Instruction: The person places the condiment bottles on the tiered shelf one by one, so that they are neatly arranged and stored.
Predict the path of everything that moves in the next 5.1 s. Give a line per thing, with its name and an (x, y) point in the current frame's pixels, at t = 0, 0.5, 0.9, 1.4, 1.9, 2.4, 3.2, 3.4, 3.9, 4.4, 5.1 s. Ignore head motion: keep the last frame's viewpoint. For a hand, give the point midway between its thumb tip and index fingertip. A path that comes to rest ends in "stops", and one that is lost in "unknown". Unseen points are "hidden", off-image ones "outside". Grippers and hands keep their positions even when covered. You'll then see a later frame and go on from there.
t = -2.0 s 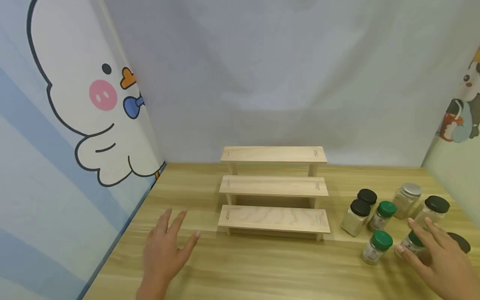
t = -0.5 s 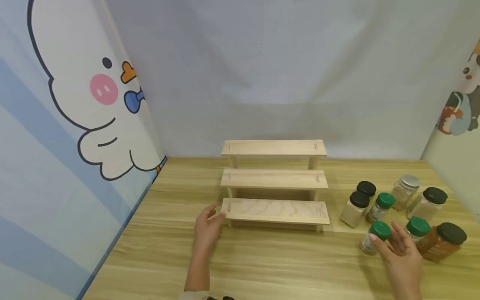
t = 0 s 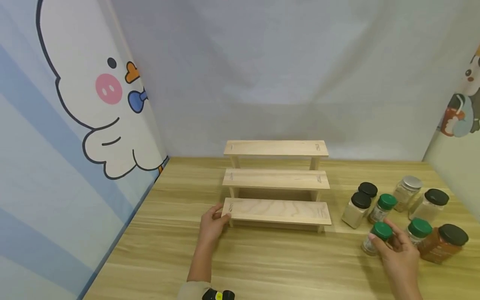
slim spice bottle with green cap: (377, 238) (374, 239) (358, 231) (335, 217) (316, 197) (303, 180) (288, 151) (282, 147) (265, 138) (259, 134) (246, 134)
right hand: (366, 220) (363, 219) (349, 213) (329, 203) (311, 184) (299, 167) (285, 140) (278, 137) (263, 130) (255, 124) (244, 122)

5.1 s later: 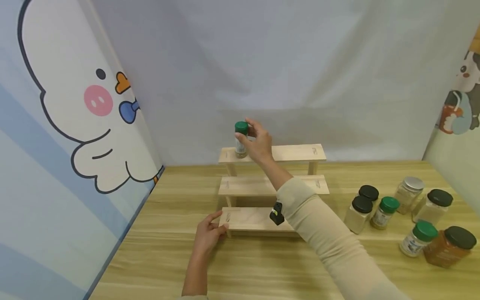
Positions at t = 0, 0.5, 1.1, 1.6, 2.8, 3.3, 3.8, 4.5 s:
right hand: (237, 128) (234, 133) (243, 141) (268, 153) (354, 188) (368, 191) (357, 199) (350, 205)

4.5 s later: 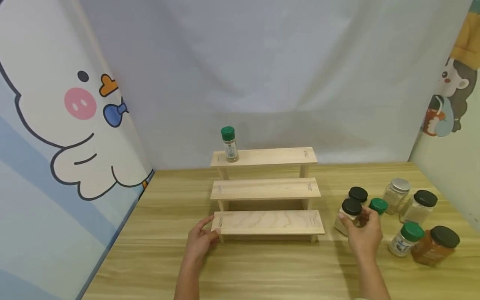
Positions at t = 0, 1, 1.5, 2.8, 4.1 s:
square black-lidded jar of cream powder: (347, 216) (334, 195) (307, 183) (271, 146) (262, 142)
right hand: (342, 207) (327, 186) (301, 173) (265, 139) (268, 139)

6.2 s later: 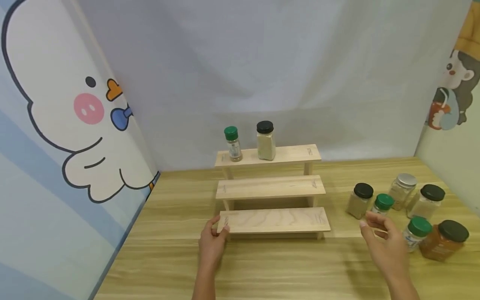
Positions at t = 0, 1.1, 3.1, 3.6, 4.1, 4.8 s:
large black-lidded jar of red spice: (443, 240) (443, 240) hidden (429, 233) (395, 221) (365, 214)
right hand: (354, 213) (453, 231) unknown

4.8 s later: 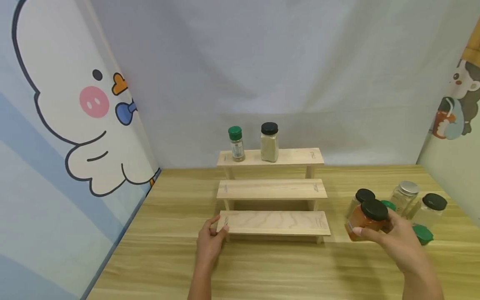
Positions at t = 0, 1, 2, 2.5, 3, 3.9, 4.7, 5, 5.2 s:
large black-lidded jar of red spice: (367, 220) (320, 199) (309, 164) (302, 148) (302, 141) stops
right hand: (348, 214) (307, 193) (296, 161) (294, 145) (291, 135) (294, 136) (317, 161) (319, 176) (322, 182)

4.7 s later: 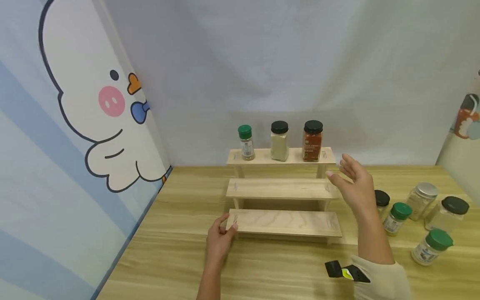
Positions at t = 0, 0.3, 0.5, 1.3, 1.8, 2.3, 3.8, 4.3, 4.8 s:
right hand: (328, 160) (330, 176) (334, 183) (371, 212) (403, 217) (436, 211) unknown

